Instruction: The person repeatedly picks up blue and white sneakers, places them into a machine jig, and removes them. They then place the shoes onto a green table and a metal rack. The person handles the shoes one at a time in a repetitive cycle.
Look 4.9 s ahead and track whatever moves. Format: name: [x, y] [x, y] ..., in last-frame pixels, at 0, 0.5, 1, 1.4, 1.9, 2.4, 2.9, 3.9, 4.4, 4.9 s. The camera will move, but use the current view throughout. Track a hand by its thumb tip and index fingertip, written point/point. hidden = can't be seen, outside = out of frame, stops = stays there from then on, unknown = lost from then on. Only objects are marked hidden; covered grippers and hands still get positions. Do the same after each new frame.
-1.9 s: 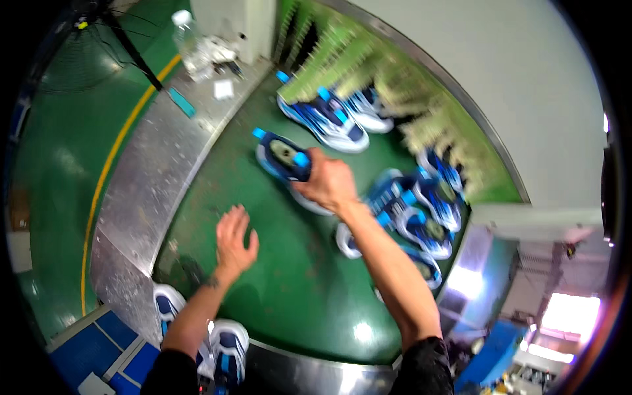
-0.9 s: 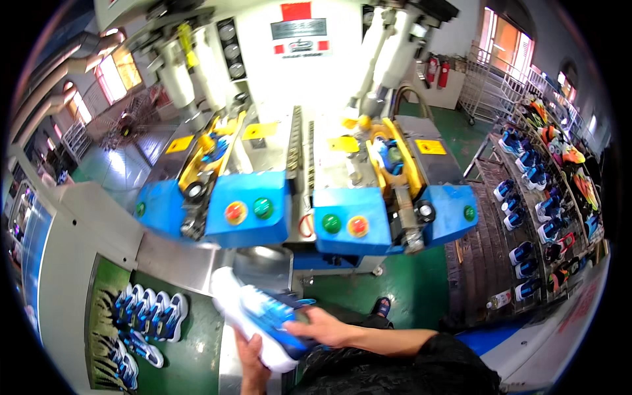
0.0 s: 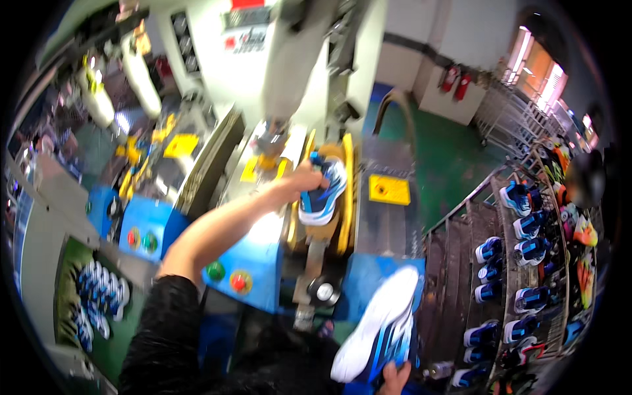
blue and white sneaker: [380, 331] [337, 194] [323, 192] [324, 192] hidden hidden hidden hidden hidden hidden
blue and white sneaker: [322, 190] [188, 329] [199, 322] [200, 319] [153, 359] [155, 354] outside hidden hidden hidden
blue and white sneaker: [152, 394] [152, 394] [152, 394] [152, 394] [152, 394] outside [145, 361] hidden hidden hidden
blue and white sneaker: [117, 297] [117, 297] [117, 297] [117, 297] [117, 297] [117, 297] [117, 297] [117, 297] [130, 306] [110, 367]
left hand: [329, 187]/[324, 180] [178, 350]/[186, 345] [187, 330]/[194, 327] [188, 325]/[196, 323] [173, 362]/[157, 364] outside [127, 379]/[125, 353] outside [123, 369]/[117, 366] [103, 356]/[119, 355]
right hand: [390, 364]/[403, 354] [332, 192]/[353, 180] [320, 193]/[339, 178] [194, 263]/[196, 241] [193, 357]/[192, 354] [173, 369]/[169, 349] outside outside [132, 308]/[119, 295] [108, 365]/[95, 350]

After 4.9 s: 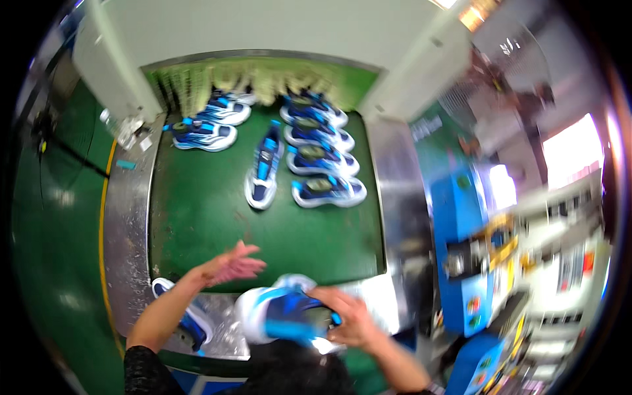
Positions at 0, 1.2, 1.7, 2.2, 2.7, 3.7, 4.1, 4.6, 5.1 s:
blue and white sneaker: [286, 314] [480, 312] [495, 230] [492, 223] stops
blue and white sneaker: hidden [523, 233] [418, 188] [467, 235] [476, 355] [125, 281] stops
blue and white sneaker: [202, 135] [202, 135] [202, 135] [202, 135] [202, 135] [202, 135] [187, 243] [233, 371] outside
left hand: [241, 243]/[257, 251] [507, 223]/[504, 219] [364, 197]/[368, 189] [392, 237]/[394, 227] [406, 339]/[405, 320] [191, 230]/[176, 221] [177, 224]/[162, 211] outside/[277, 378] outside
right hand: [311, 329]/[309, 294] [484, 332]/[479, 325] [496, 222]/[507, 228] [497, 234]/[501, 232] [433, 349]/[447, 337] [200, 174]/[197, 135] [182, 242]/[195, 214] outside outside

